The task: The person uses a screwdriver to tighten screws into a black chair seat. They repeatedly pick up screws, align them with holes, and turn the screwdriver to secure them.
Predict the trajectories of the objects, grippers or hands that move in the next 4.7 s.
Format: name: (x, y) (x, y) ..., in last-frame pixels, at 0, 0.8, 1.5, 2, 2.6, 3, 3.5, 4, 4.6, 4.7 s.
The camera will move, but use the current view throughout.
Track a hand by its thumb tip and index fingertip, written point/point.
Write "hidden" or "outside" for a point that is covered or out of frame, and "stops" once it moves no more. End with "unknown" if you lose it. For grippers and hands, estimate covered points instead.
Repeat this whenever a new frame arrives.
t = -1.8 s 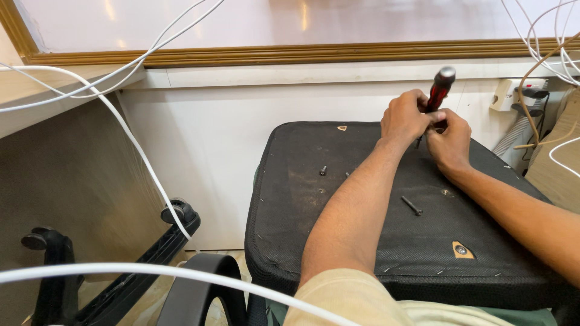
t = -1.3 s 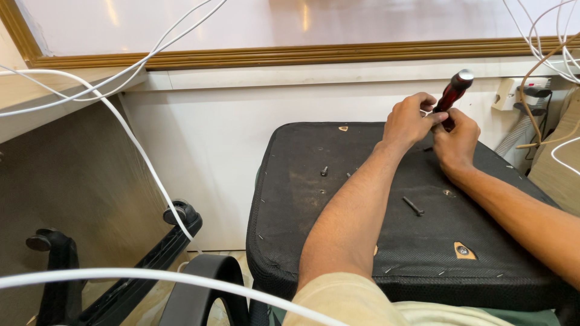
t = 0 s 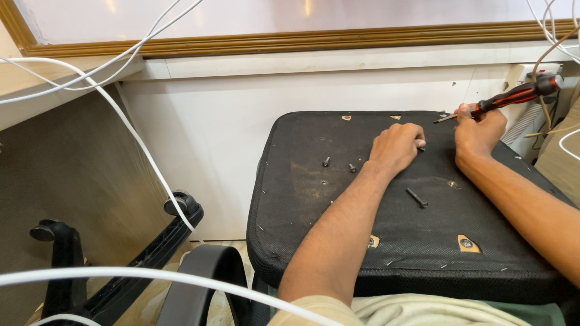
red and black screwdriver: (503, 100) (488, 107) (496, 104) (457, 107) (402, 125) (413, 123) (464, 110) (397, 114) (371, 112) (371, 111)
long black bolt: (421, 149) (443, 160) (390, 129) (337, 152) hidden hidden hidden (359, 169) hidden hidden
short dark screw: (326, 162) (326, 162) (326, 162) (315, 165) (302, 169) (322, 160) (375, 141) (325, 166) (323, 173) (323, 173)
left hand: (424, 141)/(421, 142) (444, 170)/(439, 147) (409, 131)/(402, 133) (341, 158)/(342, 149) (301, 175)/(302, 166) (324, 163)/(325, 159) (375, 144)/(376, 140) (322, 170)/(326, 158) (318, 179)/(319, 171) (319, 179)/(318, 171)
right hand: (462, 105)/(464, 110) (452, 114)/(454, 117) (455, 113)/(455, 115) (413, 119)/(414, 122) (355, 142)/(356, 144) (368, 135)/(367, 139) (413, 113)/(413, 115) (359, 137)/(358, 139) (336, 138)/(336, 138) (335, 136)/(336, 137)

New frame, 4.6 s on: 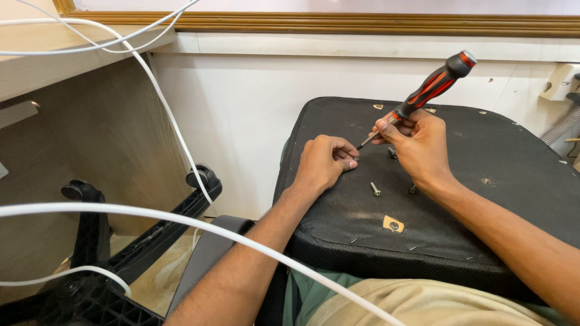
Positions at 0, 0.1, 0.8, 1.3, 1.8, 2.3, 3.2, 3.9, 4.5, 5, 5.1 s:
red and black screwdriver: (423, 95) (423, 93) (405, 95) (387, 87) (378, 83) (373, 88) (378, 86) (386, 87) (380, 89) (387, 90) (389, 89)
left hand: (354, 163)/(355, 155) (355, 163)/(354, 155) (356, 163)/(352, 154) (362, 165)/(352, 156) (361, 150)/(358, 150) (355, 152)/(355, 149) (361, 150)/(357, 148) (363, 154)/(356, 154) (357, 149)/(357, 149) (364, 152)/(357, 152) (367, 152)/(359, 155)
right hand: (380, 120)/(380, 121) (380, 119)/(380, 120) (369, 125)/(373, 126) (358, 123)/(368, 124) (365, 123)/(358, 116) (359, 128)/(361, 123) (359, 127)/(356, 125) (359, 130)/(363, 131) (359, 132)/(353, 127) (361, 132)/(364, 134) (362, 133)/(366, 133)

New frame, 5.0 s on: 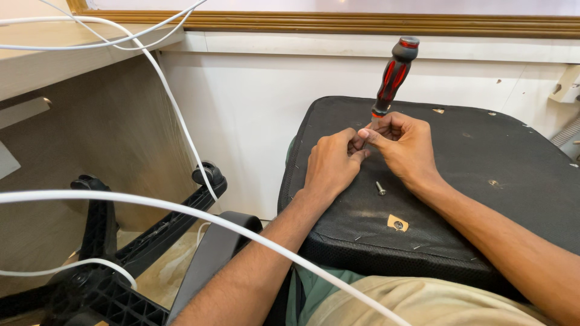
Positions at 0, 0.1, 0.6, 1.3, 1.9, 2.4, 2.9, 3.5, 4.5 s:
red and black screwdriver: (390, 88) (392, 87) (398, 83) (394, 86) (407, 85) (410, 86) (394, 86) stops
left hand: (366, 151)/(358, 151) (368, 151)/(361, 154) (375, 148)/(372, 147) (379, 146)/(373, 149) (377, 146)/(378, 146) (379, 147)/(375, 149) (374, 144)/(373, 154) (379, 145)/(376, 148) (378, 148)/(373, 152)
right hand: (363, 131)/(366, 133) (364, 131)/(368, 132) (377, 128)/(374, 123) (373, 130)/(378, 128) (376, 129)/(378, 129) (375, 129)/(381, 134) (376, 129)/(376, 125) (372, 130)/(380, 131) (372, 130)/(376, 126)

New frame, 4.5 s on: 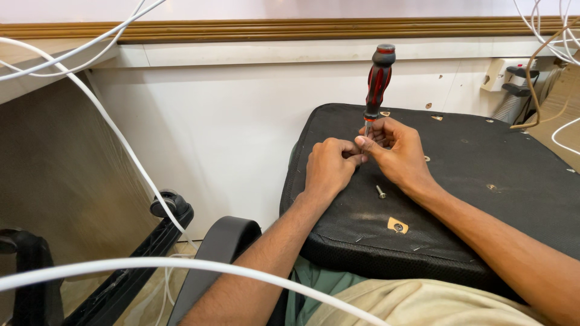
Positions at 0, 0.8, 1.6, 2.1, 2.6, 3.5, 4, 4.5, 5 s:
red and black screwdriver: (376, 92) (392, 92) (395, 93) (396, 92) (397, 94) (382, 97) (388, 95) stops
right hand: (359, 139)/(360, 134) (365, 138)/(368, 140) (365, 139)/(373, 143) (366, 138)/(367, 137) (367, 139)/(369, 140) (366, 141)/(366, 136) (363, 139)/(372, 140) stops

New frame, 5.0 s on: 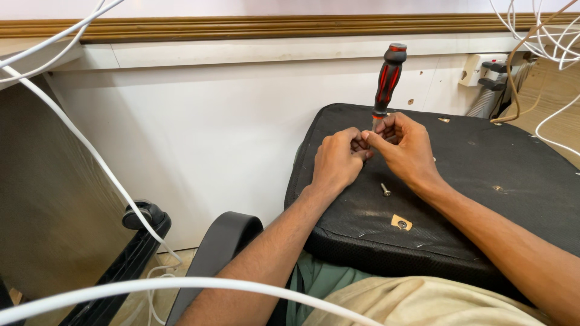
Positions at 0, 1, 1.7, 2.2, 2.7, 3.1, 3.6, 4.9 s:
left hand: (368, 152)/(364, 148) (371, 152)/(369, 148) (375, 151)/(370, 145) (372, 154)/(370, 152) (368, 154)/(367, 148) (372, 156)/(365, 154) (364, 153)/(368, 154) (366, 153)/(362, 133)

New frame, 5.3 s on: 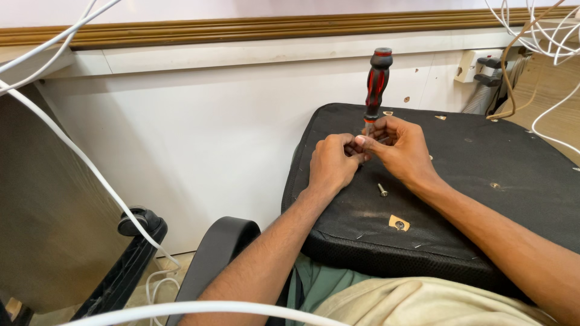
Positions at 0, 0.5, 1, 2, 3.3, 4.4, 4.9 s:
left hand: (368, 155)/(361, 154) (361, 154)/(364, 154) (370, 154)/(361, 153) (370, 155)/(355, 139) (367, 155)/(357, 146) stops

